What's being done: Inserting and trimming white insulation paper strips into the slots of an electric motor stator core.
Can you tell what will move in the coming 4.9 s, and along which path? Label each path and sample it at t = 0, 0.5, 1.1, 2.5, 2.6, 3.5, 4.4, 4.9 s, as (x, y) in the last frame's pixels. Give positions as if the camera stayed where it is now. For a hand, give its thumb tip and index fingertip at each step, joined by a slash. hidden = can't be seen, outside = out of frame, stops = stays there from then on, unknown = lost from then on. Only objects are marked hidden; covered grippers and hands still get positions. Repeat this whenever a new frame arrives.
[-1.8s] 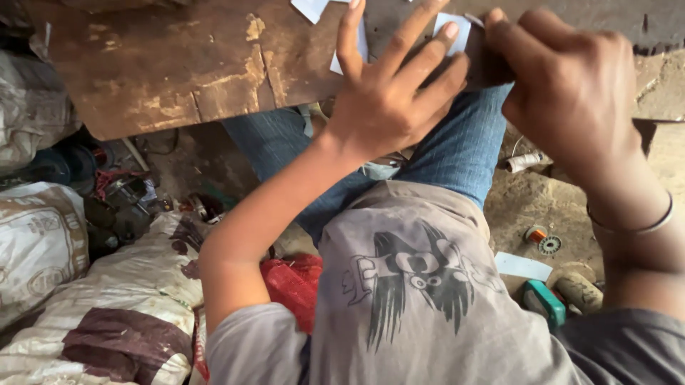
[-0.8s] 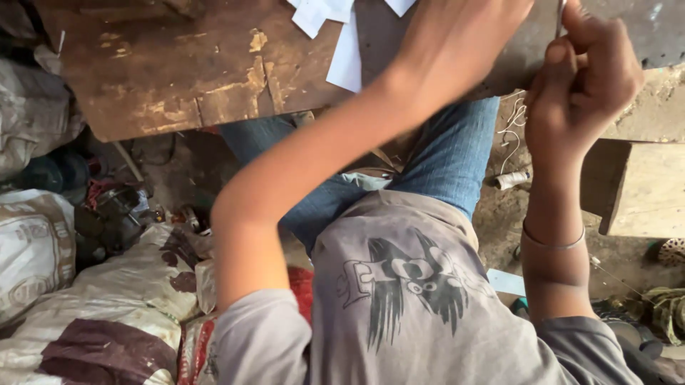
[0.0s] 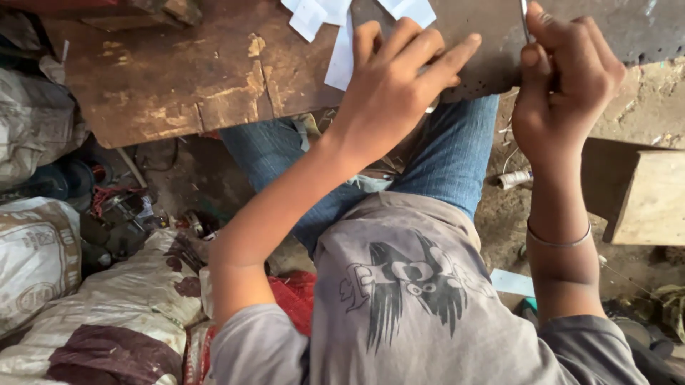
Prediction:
red-handled metal tool: (527, 24) (463, 53) (452, 52) (456, 45) (457, 42) (447, 62) (448, 72) (549, 74)
white insulation paper piece: hidden (432, 65) (429, 86) (420, 79) (423, 75) (427, 59) (427, 54) hidden
left hand: (451, 76)/(472, 34) (429, 111)/(443, 78) (419, 96)/(427, 85) (429, 105)/(429, 95) (420, 105)/(433, 94) (410, 95)/(423, 72) (414, 92)/(425, 85) (430, 31)/(434, 27)
right hand: (540, 44)/(531, 30) (509, 80)/(478, 62) (501, 73)/(468, 56) (504, 68)/(474, 51) (505, 68)/(475, 51) (488, 78)/(457, 64) (491, 82)/(463, 70) (560, 36)/(552, 36)

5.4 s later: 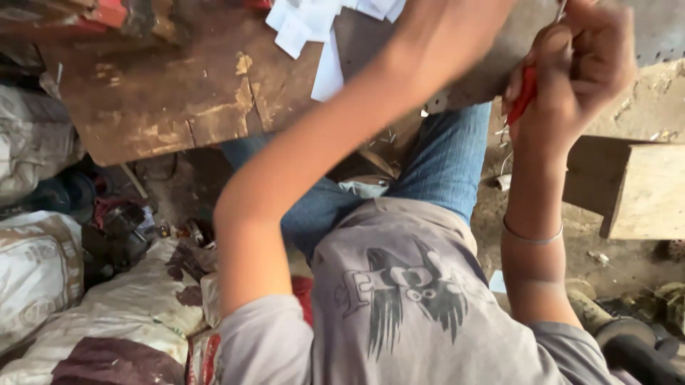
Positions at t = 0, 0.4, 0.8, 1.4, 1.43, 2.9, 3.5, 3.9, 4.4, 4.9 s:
red-handled metal tool: (526, 88) (522, 87) (518, 88) (517, 90) (517, 90) (433, 81) (427, 72) (432, 59) (433, 58) (439, 50)
white insulation paper piece: hidden (443, 44) (440, 48) (438, 45) (438, 45) (410, 75) (410, 80) (410, 67) (401, 59) (420, 72)
left hand: (502, 25)/outside (412, 102)/(427, 88) (427, 106)/(446, 47) (418, 100)/(442, 64) (414, 99)/(438, 67) (398, 114)/(415, 86) (399, 112)/(414, 82) (415, 81)/(421, 64) (418, 95)/(415, 69) (421, 77)/(417, 66)
right hand: (565, 20)/(558, 25) (557, 26)/(549, 37) (550, 27)/(545, 39) (548, 37)/(545, 35) (548, 37)/(545, 35) (482, 93)/(441, 76) (475, 96)/(435, 72) (476, 85)/(444, 62) (477, 81)/(444, 60) (480, 77)/(454, 60)

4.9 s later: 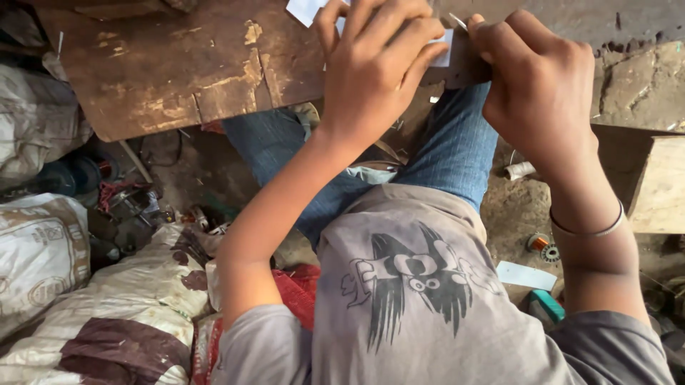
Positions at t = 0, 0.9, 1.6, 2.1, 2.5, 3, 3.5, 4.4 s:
red-handled metal tool: (460, 22) (447, 42) (480, 39) (445, 62) hidden hidden hidden (476, 31)
white insulation paper piece: (438, 48) (430, 39) (436, 41) (427, 41) (416, 10) (393, 9) (369, 7) (369, 7)
left hand: (440, 53)/(436, 41) (421, 84)/(434, 54) (419, 94)/(434, 58) (428, 89)/(427, 69) (423, 50)/(429, 28) (409, 21)/outside (490, 22)/(497, 3) (468, 74)/(468, 31)
right hand: (503, 53)/(476, 34) (492, 59)/(462, 42) (517, 59)/(489, 59) (499, 63)/(459, 56) (548, 26)/(534, 25) unknown

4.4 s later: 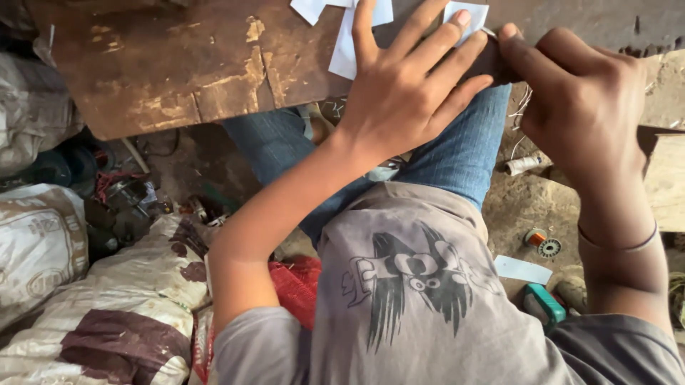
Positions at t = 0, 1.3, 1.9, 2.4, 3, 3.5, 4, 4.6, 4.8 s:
red-handled metal tool: (490, 33) (491, 39) (513, 5) (508, 9) (476, 49) (482, 21) (483, 25) (485, 10) (512, 8)
white insulation paper piece: (466, 22) (468, 33) (471, 40) (475, 45) (452, 45) (451, 62) (458, 34) (459, 24) (467, 28)
left hand: (479, 78)/(482, 33) (466, 80)/(469, 63) (483, 86)/(495, 15) (470, 69)/(475, 41) (449, 90)/(462, 54) (463, 55)/(468, 38) (466, 62)/(466, 48) (445, 85)/(456, 59) (469, 43)/(463, 22)
right hand: (545, 62)/(508, 30) (541, 67)/(500, 39) (557, 53)/(531, 32) (549, 46)/(523, 28) (530, 58)/(495, 43) (531, 60)/(500, 37) (539, 61)/(500, 39) (540, 64)/(497, 29) (575, 22)/(556, 17)

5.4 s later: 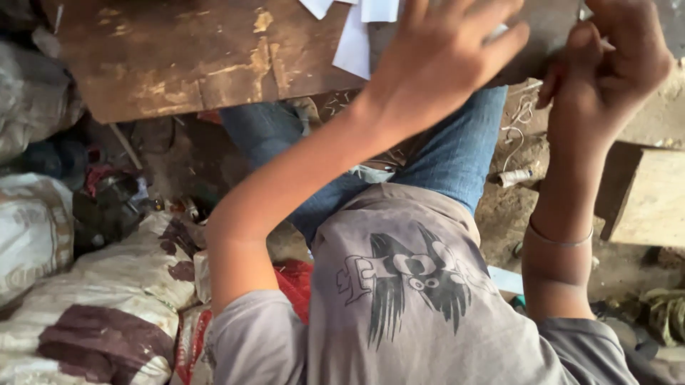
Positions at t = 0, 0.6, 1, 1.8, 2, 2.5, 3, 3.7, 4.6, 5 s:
red-handled metal tool: (582, 13) (574, 20) (574, 22) (503, 30) (499, 45) (500, 26) (486, 46) (502, 30) (489, 39) (492, 40)
white insulation paper piece: hidden (480, 45) (486, 43) (481, 40) (475, 38) (471, 67) (466, 49) (474, 55) (460, 54) (470, 35)
left hand: (506, 27)/(521, 12) (466, 65)/(464, 49) (461, 66)/(472, 44) (467, 88)/(488, 48) (464, 76)/(477, 49) (468, 72)/(470, 53) (460, 85)/(469, 71) (452, 57)/(474, 39) (449, 88)/(464, 60) (462, 73)/(469, 55)
right hand: (590, 25)/(576, 26) (584, 27)/(570, 20) (586, 19)/(570, 18) (553, 63)/(520, 46) (551, 66)/(518, 47) (548, 62)/(516, 43) (544, 78)/(505, 50) (560, 69)/(527, 52) (541, 62)/(504, 43) (547, 71)/(511, 46)

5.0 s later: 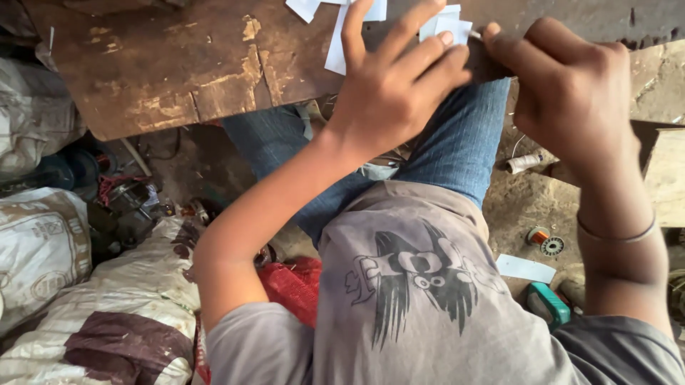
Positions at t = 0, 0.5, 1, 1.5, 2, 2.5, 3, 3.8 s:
red-handled metal tool: (476, 35) (508, 1) (537, 3) (534, 5) (475, 26) (460, 31) (462, 43) (468, 20)
white insulation paper piece: hidden hidden hidden hidden (444, 47) (437, 62) (436, 48) (434, 38)
right hand: (535, 63)/(495, 41) (549, 35)/(517, 27) (565, 41)/(545, 14) (560, 35)/(541, 12) (530, 52)/(491, 35) (519, 52)/(476, 30) (511, 60)/(470, 48) (515, 45)/(488, 42)

